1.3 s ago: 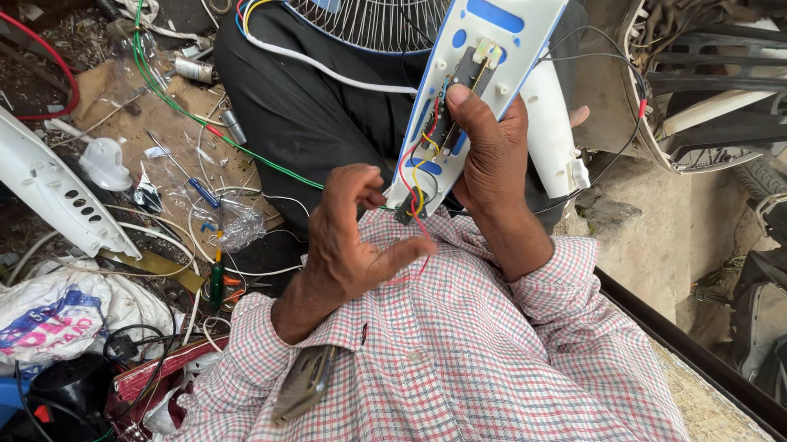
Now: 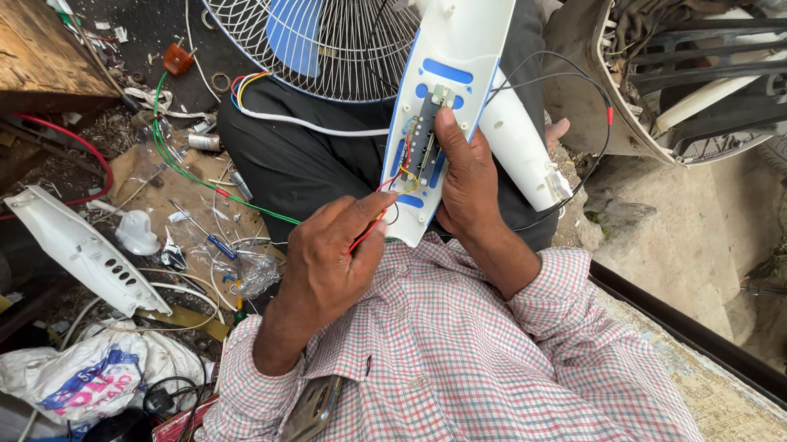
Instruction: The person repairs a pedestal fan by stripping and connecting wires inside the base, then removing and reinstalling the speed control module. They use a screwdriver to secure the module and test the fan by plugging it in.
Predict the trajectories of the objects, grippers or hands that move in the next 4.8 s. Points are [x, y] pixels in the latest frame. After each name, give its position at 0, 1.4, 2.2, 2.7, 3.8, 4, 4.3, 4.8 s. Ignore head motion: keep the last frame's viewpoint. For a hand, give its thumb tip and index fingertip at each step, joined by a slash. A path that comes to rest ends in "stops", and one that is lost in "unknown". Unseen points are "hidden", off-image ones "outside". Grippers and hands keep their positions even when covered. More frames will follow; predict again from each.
white and blue fan control housing with speed switch: [439, 104] [354, 173] [344, 174] [358, 172] [371, 194] [371, 187] [373, 185] [394, 200]
left hand: [382, 225]/[384, 189] [347, 125]/[324, 88] [314, 135]/[327, 111] [324, 167]/[309, 142] [352, 209]/[341, 173] [347, 195]/[333, 164] [362, 199]/[341, 165] [390, 156]/[378, 155]
right hand: [449, 115]/[421, 114] [353, 204]/[349, 188] [336, 196]/[332, 179] [372, 204]/[369, 182] [393, 225]/[385, 210] [393, 216]/[386, 203] [393, 218]/[390, 206] [392, 224]/[385, 206]

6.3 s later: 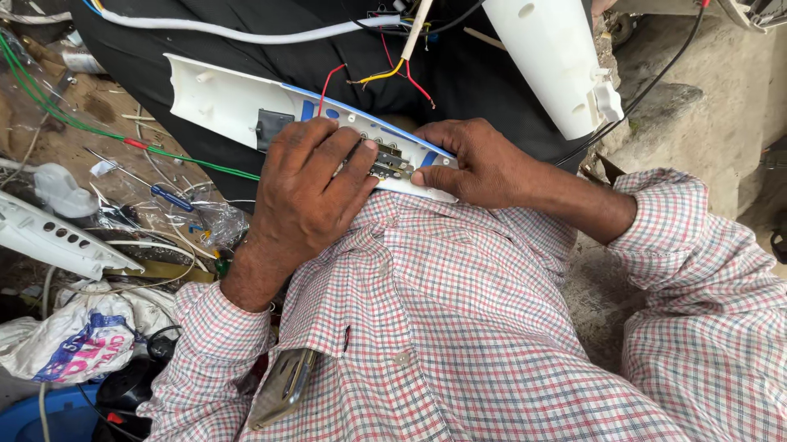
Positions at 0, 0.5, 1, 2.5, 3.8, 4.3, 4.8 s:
white and blue fan control housing with speed switch: [314, 126] [314, 120] [312, 116] [363, 153] [338, 153] [339, 149] [344, 146]
left hand: [377, 180]/[373, 148] [385, 169]/[394, 144] [387, 167]/[397, 141] [375, 166]/[352, 135] [386, 156]/[359, 134] [387, 154]/[359, 130] [387, 155]/[362, 123]
right hand: [415, 182]/[409, 151] [411, 184]/[407, 143] [409, 182]/[409, 149] [444, 173]/[435, 169] [431, 159]/[426, 147] [427, 164]/[425, 143] [429, 171]/[427, 143]

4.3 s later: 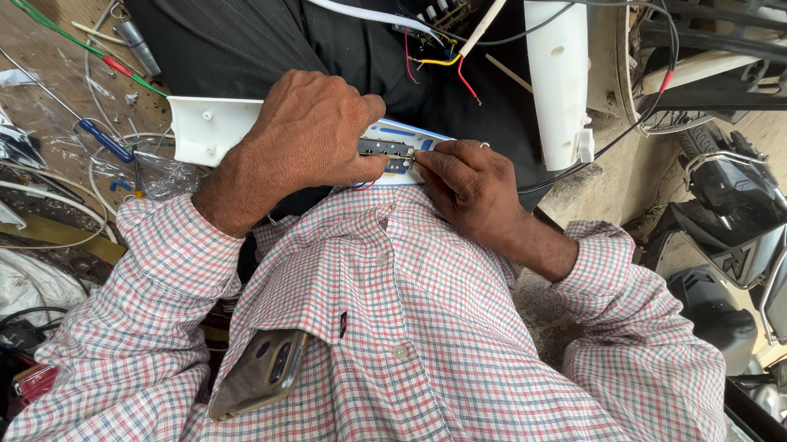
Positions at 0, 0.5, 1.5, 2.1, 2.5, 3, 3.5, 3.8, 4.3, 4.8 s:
white and blue fan control housing with speed switch: [332, 139] [338, 137] [324, 83] [370, 93] [375, 88] [365, 98] [348, 102] [352, 100] [340, 89] [351, 140]
left hand: [376, 156]/[354, 126] [376, 157]/[359, 120] [401, 146]/[406, 80] [88, 85]/[74, 73] [116, 77]/[118, 73] [210, 131]/[209, 128] [244, 123]/[240, 117] [356, 113]/[374, 95] [411, 131]/[390, 125] [236, 49]/[236, 36]
right hand: [416, 173]/[422, 153] [417, 181]/[425, 153] [412, 161]/[402, 125] [411, 150]/[398, 108] [414, 147]/[396, 99] [412, 153]/[398, 103] [396, 165]/[378, 113] [392, 168]/[375, 119] [393, 170]/[375, 117] [407, 195]/[378, 139]

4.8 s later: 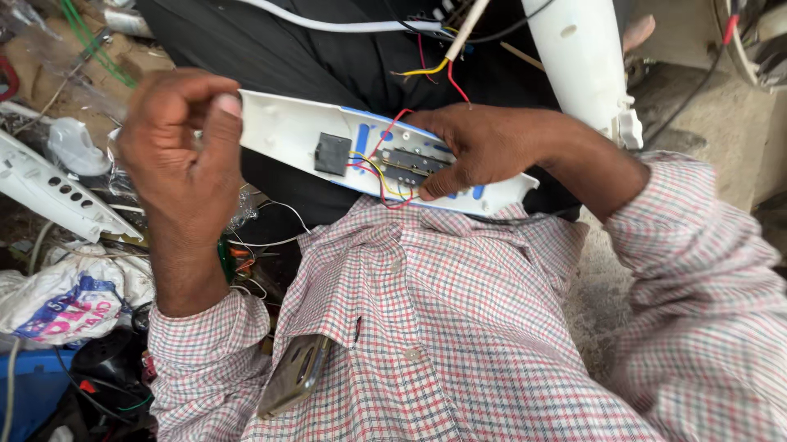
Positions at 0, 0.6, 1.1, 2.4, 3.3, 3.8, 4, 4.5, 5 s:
white and blue fan control housing with speed switch: [366, 155] [386, 181] [396, 178] [399, 177] [394, 181] [388, 178] [387, 175] stops
left hand: [239, 96]/[236, 85] [318, 158]/[324, 155] [376, 178]/[367, 182] [390, 192]/[381, 182] [389, 192]/[381, 181] [382, 193]/[380, 184] [384, 192]/[375, 178] [385, 191]/[374, 182] [389, 204]/[372, 203]
right hand: [423, 204]/[396, 148] [433, 225]/[411, 179] [444, 211]/[423, 177] [428, 211]/[416, 179] [423, 216]/[410, 179] [426, 204]/[395, 139] [422, 204]/[401, 162] [417, 202]/[394, 169] [414, 191]/[396, 168]

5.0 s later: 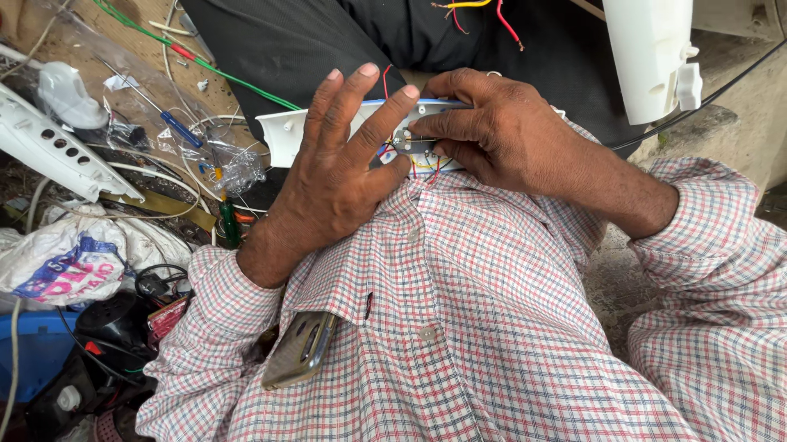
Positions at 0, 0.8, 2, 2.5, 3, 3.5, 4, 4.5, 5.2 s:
white and blue fan control housing with speed switch: [403, 133] [394, 128] [384, 104] [401, 57] [396, 66] [396, 67] [380, 69] [372, 72] [375, 34]
blue-handled screwdriver: [162, 113] [162, 113] [162, 113] [162, 113] [162, 113] hidden hidden hidden [131, 169]
clear plastic bag: [178, 133] [178, 133] [178, 133] [178, 133] [143, 122] [54, 167] [89, 149] stops
left hand: [409, 166]/[390, 165] [386, 145]/[376, 139] [379, 114]/[379, 109] [139, 117]/[104, 107] [194, 95]/[158, 63] [114, 116]/[105, 104] [164, 95]/[154, 82] [182, 75]/[171, 57] [82, 160]/[50, 123]
right hand: [436, 153]/[418, 126] [430, 150]/[410, 125] [428, 117]/[401, 91] [465, 87]/[450, 52] [448, 99]/[435, 54] [445, 96]/[430, 53] [448, 105]/[428, 64] [438, 104]/[433, 55] [422, 82]/[436, 28]

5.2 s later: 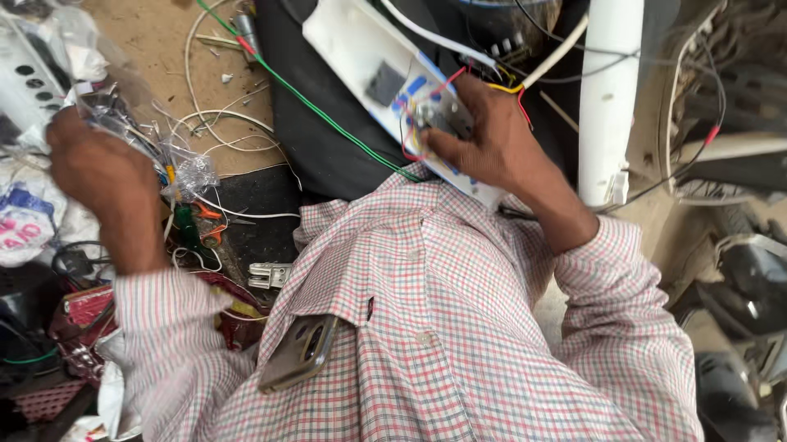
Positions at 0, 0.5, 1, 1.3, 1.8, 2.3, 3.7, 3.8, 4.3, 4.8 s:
white and blue fan control housing with speed switch: [403, 96] [391, 83] [384, 80] [384, 80] [381, 71] [373, 71] [381, 72] [381, 71] [385, 72] [391, 78]
blue-handled screwdriver: [129, 138] [354, 133] [354, 136] [370, 132] [352, 125] [347, 119] [344, 122] [349, 119] [371, 111] [382, 108]
left hand: [86, 115]/[70, 72] [348, 153]/[344, 131] [350, 155]/[340, 139] [359, 156]/[353, 135] [346, 139]/[340, 124] [336, 133]/[328, 130] [355, 137]/[345, 122] [348, 134]/[338, 124] [345, 132]/[343, 123] [347, 136]/[346, 121]
right hand: [430, 141]/[449, 106] [403, 125]/[423, 107] [398, 125]/[421, 107] [396, 124]/[424, 117] [393, 122]/[421, 114] [387, 121]/[416, 117] [392, 118]/[416, 107] [393, 121]/[413, 107] [393, 120]/[419, 109] [399, 130]/[408, 104]

